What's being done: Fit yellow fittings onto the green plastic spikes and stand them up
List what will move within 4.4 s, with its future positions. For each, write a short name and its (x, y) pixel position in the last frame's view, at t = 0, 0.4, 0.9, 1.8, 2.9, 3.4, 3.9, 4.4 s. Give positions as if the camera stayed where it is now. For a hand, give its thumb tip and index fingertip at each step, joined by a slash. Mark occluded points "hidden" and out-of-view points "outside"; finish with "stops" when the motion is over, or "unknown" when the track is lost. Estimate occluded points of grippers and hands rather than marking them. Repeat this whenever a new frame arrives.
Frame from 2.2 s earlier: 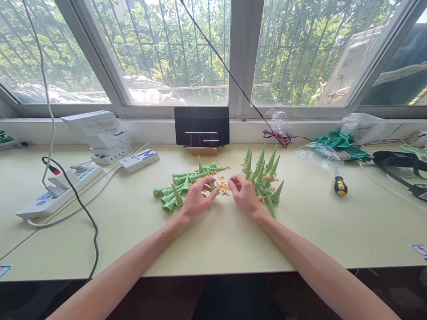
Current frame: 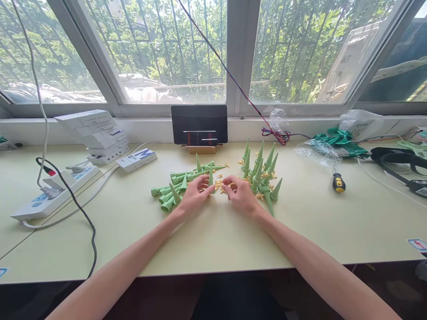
right hand: (222, 185)/(222, 186) (221, 187)/(220, 188) (221, 187)/(220, 189) (221, 188)/(220, 189) (220, 188)/(221, 190) (220, 187)/(221, 192) (221, 186)/(222, 194) (222, 184)/(227, 197)

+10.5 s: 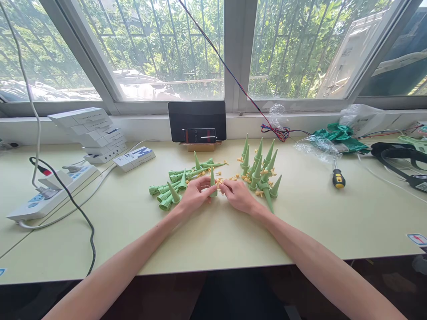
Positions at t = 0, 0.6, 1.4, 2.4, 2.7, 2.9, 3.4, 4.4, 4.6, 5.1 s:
right hand: (221, 185)/(226, 195) (219, 187)/(220, 188) (221, 186)/(226, 193) (222, 183)/(226, 196) (221, 183)/(224, 193) (219, 186)/(220, 190) (220, 186)/(221, 191) (221, 186)/(228, 196) stops

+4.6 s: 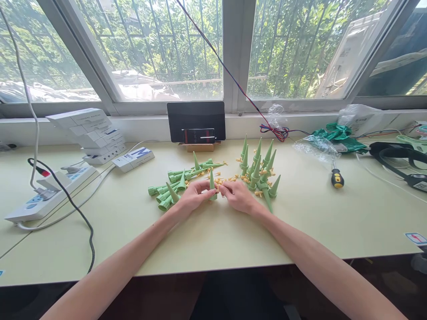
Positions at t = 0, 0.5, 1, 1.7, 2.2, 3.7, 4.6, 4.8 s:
right hand: (220, 187)/(226, 198) (219, 187)/(228, 199) (220, 185)/(226, 198) (218, 191)/(225, 195) (219, 193)/(226, 195) (219, 193)/(228, 199) (222, 178)/(222, 180) (219, 182)/(220, 178)

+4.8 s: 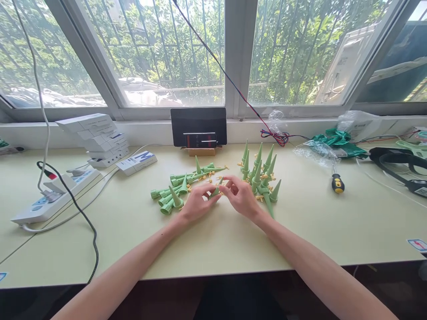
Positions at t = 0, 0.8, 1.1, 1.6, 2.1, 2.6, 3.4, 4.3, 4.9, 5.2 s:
green plastic spike: (217, 189) (231, 185) (239, 183) hidden hidden hidden hidden hidden hidden hidden
right hand: (221, 186)/(222, 181) (240, 175)/(237, 179) (244, 171)/(242, 175) (243, 175)/(242, 180) (245, 176)/(243, 180) (247, 177)/(244, 174) (228, 193)/(224, 192) (230, 194)/(232, 183) (225, 195)/(226, 186) (227, 197)/(228, 184)

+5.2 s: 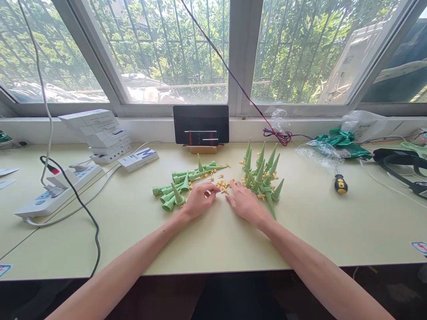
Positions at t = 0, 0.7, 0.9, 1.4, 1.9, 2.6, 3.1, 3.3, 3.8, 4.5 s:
left hand: (216, 191)/(222, 193) (216, 192)/(223, 194) (216, 195)/(224, 198) (218, 199)/(226, 200) (219, 201)/(228, 204) (220, 202)/(228, 204) (216, 197)/(223, 199) (213, 185)/(218, 184) (214, 178)/(215, 180) (213, 178)/(213, 179)
right hand: (228, 195)/(229, 182) (227, 188)/(224, 183) (223, 184)/(225, 190) (201, 174)/(198, 175) (193, 179)/(191, 177) (195, 178)/(195, 179) (214, 180)/(213, 175) (219, 185)/(217, 180) (217, 190)/(216, 179) (226, 192)/(224, 186)

